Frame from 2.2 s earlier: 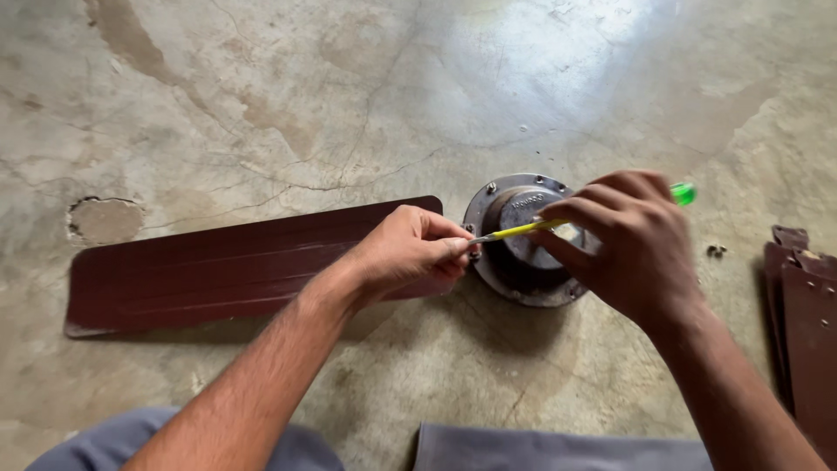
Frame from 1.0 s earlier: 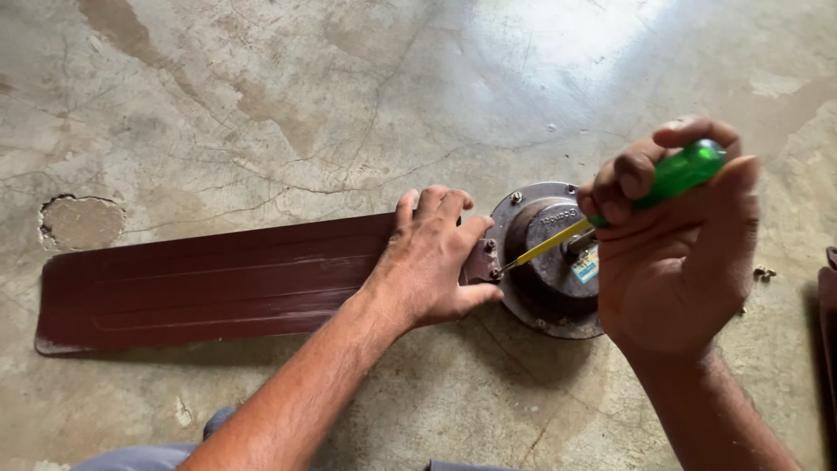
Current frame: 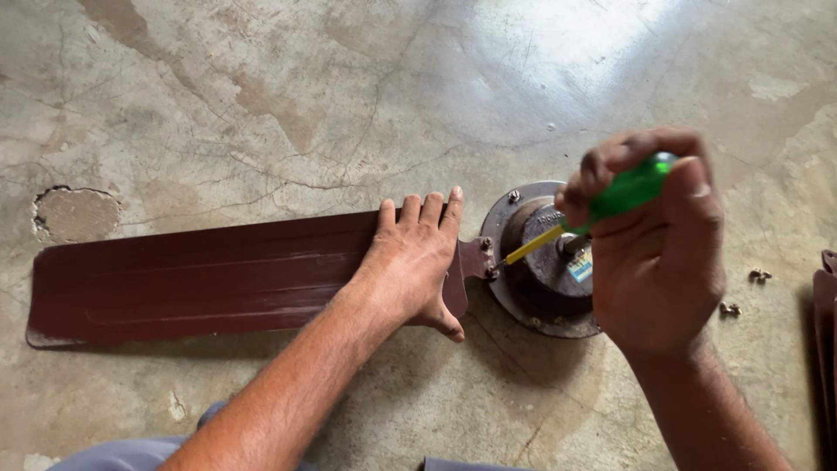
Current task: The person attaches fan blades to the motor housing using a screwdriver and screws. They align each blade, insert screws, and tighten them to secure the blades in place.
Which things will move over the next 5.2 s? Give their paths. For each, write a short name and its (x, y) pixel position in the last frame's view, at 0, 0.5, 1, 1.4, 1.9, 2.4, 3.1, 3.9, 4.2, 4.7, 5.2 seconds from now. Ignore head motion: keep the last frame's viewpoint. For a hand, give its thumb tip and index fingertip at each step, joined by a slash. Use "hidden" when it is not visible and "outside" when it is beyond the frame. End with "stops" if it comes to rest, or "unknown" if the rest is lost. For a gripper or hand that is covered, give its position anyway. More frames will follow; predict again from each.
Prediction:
green-handled screwdriver with yellow shaft: (582, 220) (566, 215) (563, 215) (560, 209) (562, 217) (568, 221) (593, 257) (570, 244) (564, 255) (579, 262) (567, 251)
right hand: (696, 165)/(623, 185) (642, 173)/(623, 164) (642, 167)/(621, 166) (614, 172)/(590, 159) (566, 179)/(590, 150) (581, 181)/(599, 140) (616, 207)/(616, 250) (642, 198)/(604, 188) (613, 192)/(578, 228) (635, 216)/(638, 224) (653, 205)/(590, 194)

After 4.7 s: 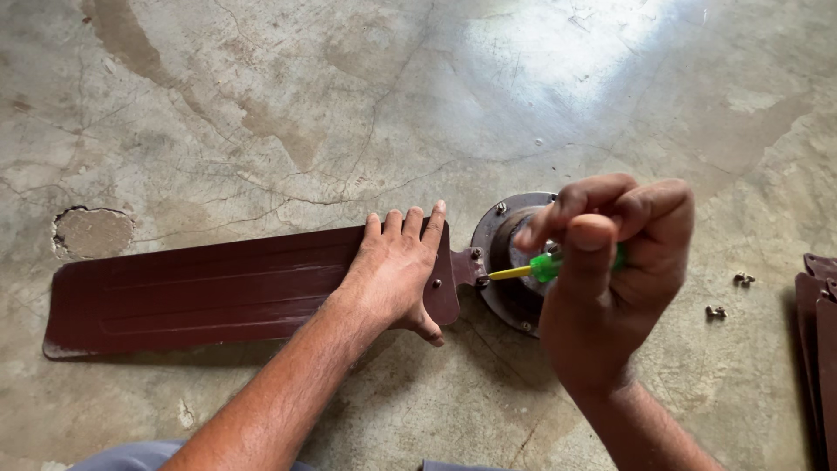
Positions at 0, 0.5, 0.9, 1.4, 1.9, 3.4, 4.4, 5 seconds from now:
green-handled screwdriver with yellow shaft: (547, 267) (536, 257) (540, 266) (551, 271) (543, 263) (526, 248) (560, 244) (540, 224)
right hand: (590, 223)/(599, 232) (606, 213)/(555, 205) (567, 225)/(575, 222) (581, 244)/(578, 240) (571, 232)/(576, 228) (542, 235)/(556, 211) (585, 204)/(601, 206) (554, 189)/(563, 165)

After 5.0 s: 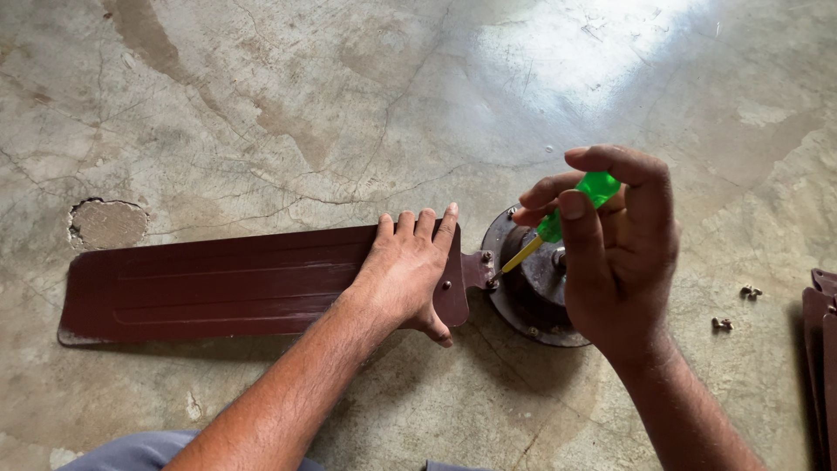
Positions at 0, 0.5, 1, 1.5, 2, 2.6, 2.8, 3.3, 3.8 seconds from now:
green-handled screwdriver with yellow shaft: (555, 226) (543, 243) (573, 230) (578, 239) (555, 237) (559, 257) (560, 262) (543, 252) (545, 257)
maroon fan blade: (267, 281) (267, 282) (268, 283) (266, 283) (263, 283) (260, 286) (262, 285) (263, 305) (261, 304)
left hand: (447, 353)/(446, 209) (448, 356)/(446, 208) (446, 356)/(446, 209) (445, 354)/(445, 207) (442, 355)/(443, 209) (495, 292)/(495, 287) (497, 289)/(499, 286) stops
right hand: (570, 192)/(580, 168) (547, 204)/(567, 174) (590, 183)/(623, 160) (587, 184)/(659, 178) (575, 193)/(607, 177) (608, 231)/(586, 229) (614, 228)/(579, 243) (576, 200)/(560, 257) (577, 209)/(560, 214)

